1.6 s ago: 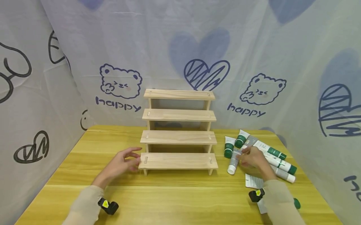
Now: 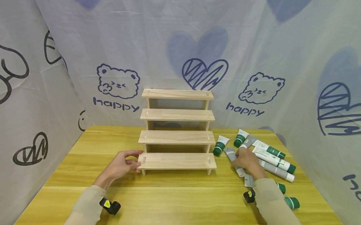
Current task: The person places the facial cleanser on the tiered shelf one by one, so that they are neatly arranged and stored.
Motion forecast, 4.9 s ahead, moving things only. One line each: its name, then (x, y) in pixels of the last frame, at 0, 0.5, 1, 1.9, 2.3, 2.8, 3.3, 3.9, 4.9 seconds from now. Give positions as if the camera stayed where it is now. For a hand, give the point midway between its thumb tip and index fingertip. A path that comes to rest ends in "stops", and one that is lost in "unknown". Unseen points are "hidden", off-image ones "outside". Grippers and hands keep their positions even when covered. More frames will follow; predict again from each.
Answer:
gray tube with white cap: (235, 162) (237, 162) (240, 159) (238, 146) (235, 138) (229, 127) (220, 119) (215, 115) (194, 90)
right hand: (231, 160) (231, 159) (235, 155) (232, 144) (229, 136) (224, 124) (216, 118) (212, 114) (193, 92)

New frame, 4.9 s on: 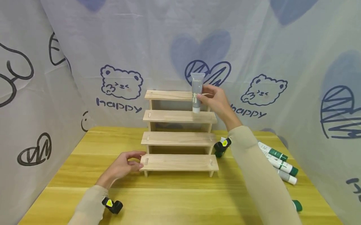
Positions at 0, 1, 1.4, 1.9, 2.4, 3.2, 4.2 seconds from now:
gray tube with white cap: (197, 92) (172, 79) (165, 78) stops
right hand: (196, 93) (172, 81) (165, 79) (164, 80) (164, 79) (169, 81) (197, 89)

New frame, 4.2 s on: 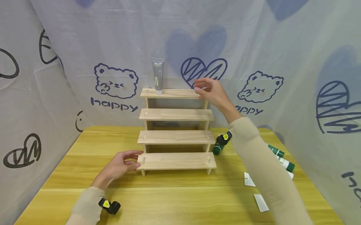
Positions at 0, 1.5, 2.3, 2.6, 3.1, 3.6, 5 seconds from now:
right hand: (193, 87) (222, 121) (231, 133) (236, 137) (244, 145) (252, 149) (268, 152)

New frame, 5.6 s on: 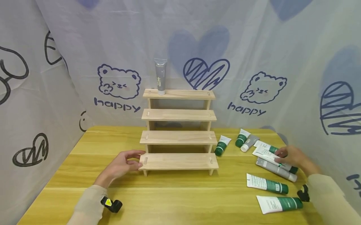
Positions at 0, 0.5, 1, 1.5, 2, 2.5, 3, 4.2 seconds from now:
large white tube with green cap: (275, 161) (275, 161) (274, 161) (275, 154) (266, 142) (254, 129) (239, 115) (213, 95)
right hand: (268, 156) (268, 157) (268, 158) (269, 151) (260, 140) (249, 129) (236, 116) (212, 97)

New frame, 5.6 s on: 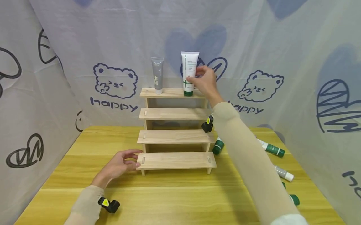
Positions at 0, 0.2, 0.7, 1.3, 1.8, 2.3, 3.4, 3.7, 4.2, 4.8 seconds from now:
large white tube with green cap: (189, 73) (187, 73) (182, 73) stops
right hand: (190, 76) (187, 76) (182, 75) (182, 76) (183, 78) (191, 81) (211, 97) (216, 100) (225, 108) (228, 115)

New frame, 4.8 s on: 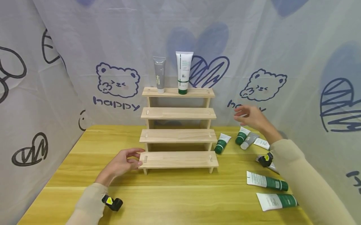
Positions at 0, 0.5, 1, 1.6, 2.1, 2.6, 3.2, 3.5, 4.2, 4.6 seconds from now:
right hand: (230, 114) (234, 121) (239, 127) (248, 134) (247, 138) stops

